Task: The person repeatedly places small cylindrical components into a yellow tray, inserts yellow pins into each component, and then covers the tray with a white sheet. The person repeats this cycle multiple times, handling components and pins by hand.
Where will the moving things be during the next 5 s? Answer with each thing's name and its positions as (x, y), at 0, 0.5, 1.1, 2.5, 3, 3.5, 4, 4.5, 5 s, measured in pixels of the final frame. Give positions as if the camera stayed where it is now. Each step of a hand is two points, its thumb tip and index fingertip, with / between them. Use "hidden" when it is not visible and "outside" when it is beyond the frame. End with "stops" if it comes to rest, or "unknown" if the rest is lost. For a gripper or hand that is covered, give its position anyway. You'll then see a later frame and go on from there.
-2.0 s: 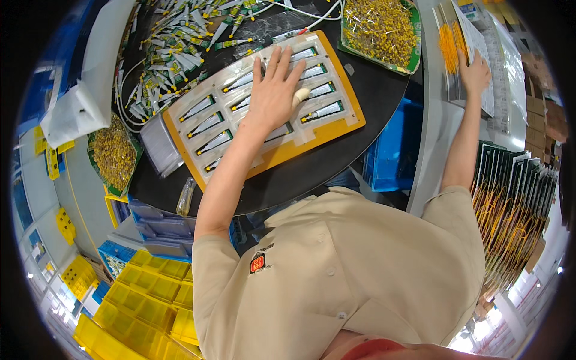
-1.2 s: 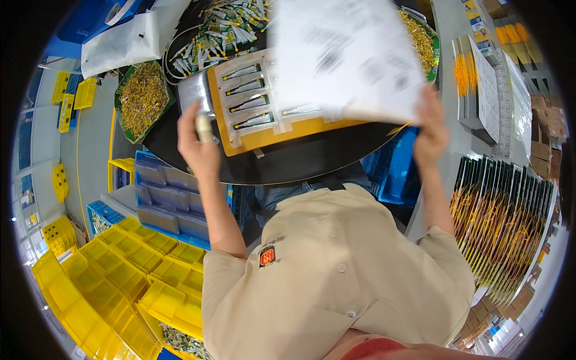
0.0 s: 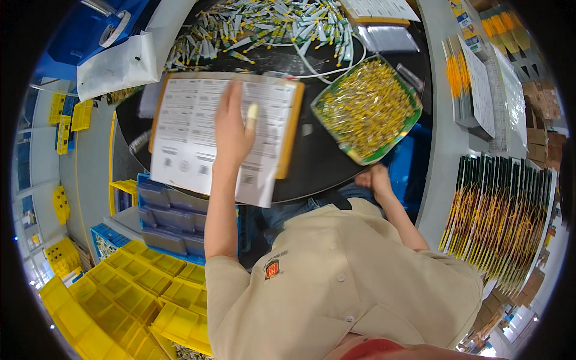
round black turntable: (275, 67) (280, 77) (262, 70) (266, 74) stops
yellow slotted tray: (229, 126) (156, 103) hidden hidden hidden hidden hidden hidden hidden
yellow slotted tray: (378, 13) (357, 70) (292, 108) stops
white printed sheet: (220, 137) (142, 105) hidden hidden hidden hidden hidden hidden hidden
white printed sheet: (383, 8) (370, 69) (293, 129) hidden hidden hidden hidden hidden hidden
green tray of yellow pins: (367, 110) (217, 159) (143, 123) stops
green tray of yellow pins: hidden (389, 2) (399, 56) stops
small stack of clear blisters: hidden hidden (216, 180) (209, 174) (241, 144) (236, 137) (256, 167) (264, 124) (287, 121)
left hand: (253, 108)/(243, 83) (289, 208)/(288, 196) (169, 186)/(180, 185) (214, 176)/(210, 167) (252, 137)/(242, 134) (243, 129)/(244, 136) (253, 154)/(257, 160) (266, 115)/(268, 128) (284, 109)/(285, 122)
right hand: (367, 162)/(359, 167) (375, 78)/(377, 63) (314, 112)/(307, 92) unknown

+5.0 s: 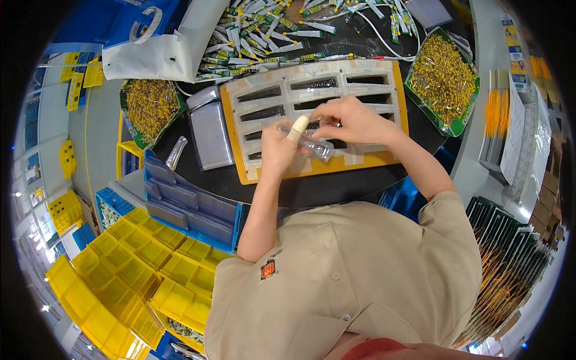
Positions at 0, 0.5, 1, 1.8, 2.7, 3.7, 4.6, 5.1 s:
small stack of clear blisters: (308, 142) (326, 172) (334, 198) (362, 147) (176, 148) stops
yellow-capped glue tube: hidden hidden hidden hidden hidden (269, 77) (259, 94) (259, 94)
left hand: (307, 120)/(305, 131) (321, 155)/(318, 156) (335, 187)/(333, 187) (363, 134)/(360, 138) (167, 137)/(162, 140) (262, 84)/(265, 73) (231, 60)/(228, 53) (277, 153)/(271, 149)
right hand: (319, 128)/(318, 121) (324, 129)/(327, 123) (328, 134)/(319, 106) (378, 100)/(378, 91) (357, 135)/(353, 103) (307, 55)/(304, 45) (259, 51)/(257, 42) (273, 55)/(273, 47)

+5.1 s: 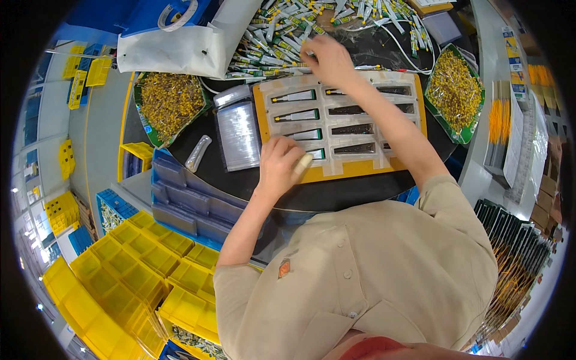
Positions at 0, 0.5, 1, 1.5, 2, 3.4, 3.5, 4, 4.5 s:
yellow-capped glue tube: hidden hidden (340, 116) (354, 149) stops
yellow-capped glue tube: hidden hidden hidden hidden (349, 39) (392, 91) stops
left hand: (308, 156)/(303, 151) (272, 60)/(277, 58) (338, 119)/(338, 107) (335, 119)/(333, 114) (309, 42)/(314, 36) (371, 63)/(376, 53) (347, 51)/(350, 42) (393, 131)/(404, 127) (478, 91)/(484, 79)
right hand: (305, 60)/(305, 53) (363, 97)/(364, 93) (330, 64)/(328, 56) (357, 122)/(350, 116) (361, 49)/(359, 40) (451, 94)/(445, 78) (451, 93)/(445, 79) (448, 92)/(449, 85) (476, 93)/(474, 83)

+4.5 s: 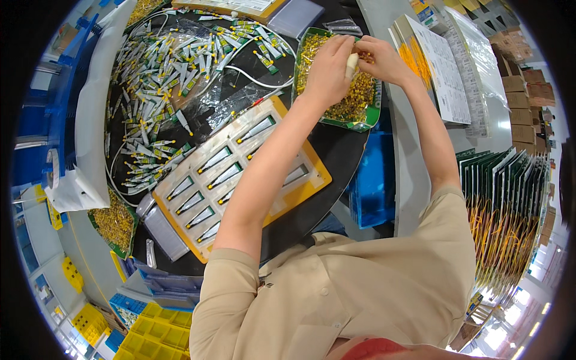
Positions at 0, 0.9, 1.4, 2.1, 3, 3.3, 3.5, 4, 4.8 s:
bunch of yellow pins: (358, 58) (294, 97) (213, 190) (199, 183) (250, 175) (232, 173) (218, 179) (200, 219) (205, 232)
left hand: (352, 59)/(353, 40) (292, 100)/(293, 109) (211, 196)/(212, 192) (196, 189)/(197, 185) (246, 181)/(247, 178) (230, 181)/(233, 174) (214, 187)/(216, 180) (203, 223)/(208, 216) (207, 235)/(203, 228)
right hand: (359, 59)/(352, 49) (299, 96)/(293, 91) (219, 189)/(215, 185) (236, 168)/(235, 164) (266, 160)/(262, 155) (278, 144)/(274, 140) (289, 155)/(284, 152) (290, 181)/(284, 179) (204, 197)/(201, 195)

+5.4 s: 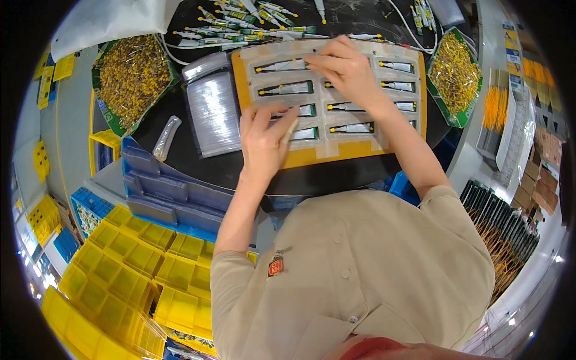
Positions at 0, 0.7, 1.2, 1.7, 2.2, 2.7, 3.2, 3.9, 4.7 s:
round black turntable: (292, 45) (292, 45) (292, 45) (292, 45) (292, 45) (292, 45) (292, 45) (292, 45) (293, 31)
white printed sheet: hidden hidden hidden hidden (516, 133) (516, 133) (512, 110) (392, 154) (351, 129)
green tray of yellow pins: (454, 76) (454, 76) (454, 76) (454, 76) (454, 76) (454, 76) (454, 76) (454, 76) (439, 75)
small stack of clear blisters: (167, 138) (167, 138) (167, 138) (167, 138) (167, 138) (167, 138) (167, 138) (167, 138) (153, 125)
left hand: (291, 124)/(297, 112) (289, 92)/(286, 63) (369, 109)/(385, 93) (367, 82)/(381, 65) (282, 147)/(282, 120) (310, 142)/(315, 113) (342, 116)/(339, 83) (273, 70)/(258, 37) (310, 97)/(309, 66)
right hand: (316, 70)/(309, 60) (368, 138)/(362, 129) (408, 106)/(411, 104) (415, 105)/(420, 101) (398, 82)/(402, 79) (482, 95)/(486, 90) (500, 122)/(502, 119) (385, 175)/(376, 170) (446, 109)/(440, 102)

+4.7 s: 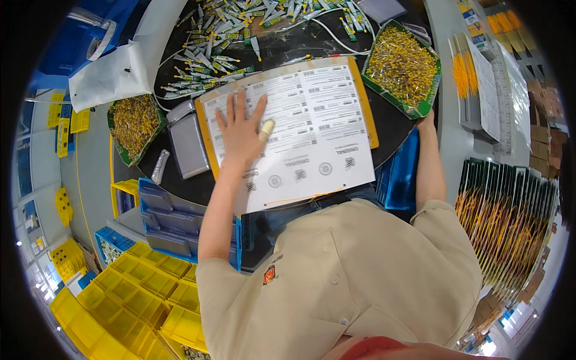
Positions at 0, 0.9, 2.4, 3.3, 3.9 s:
round black turntable: (270, 72) (272, 74) (255, 78) stops
yellow slotted tray: (286, 121) (150, 107) hidden hidden hidden
yellow slotted tray: hidden (345, 82) (285, 115) stops
white printed sheet: (290, 135) (136, 117) hidden hidden hidden
green tray of yellow pins: hidden (397, 6) (404, 53) stops
green tray of yellow pins: (135, 126) hidden outside hidden hidden
green tray of yellow pins: (402, 68) (199, 166) (137, 136) stops
small stack of clear blisters: hidden hidden (181, 161) (251, 159) (243, 155)
left hand: (270, 122)/(262, 98) (292, 212)/(292, 203) (189, 158)/(186, 156) (252, 150)/(245, 148) (235, 146)/(235, 148)
right hand: (423, 100)/(416, 95) (379, 89)/(379, 72) unknown

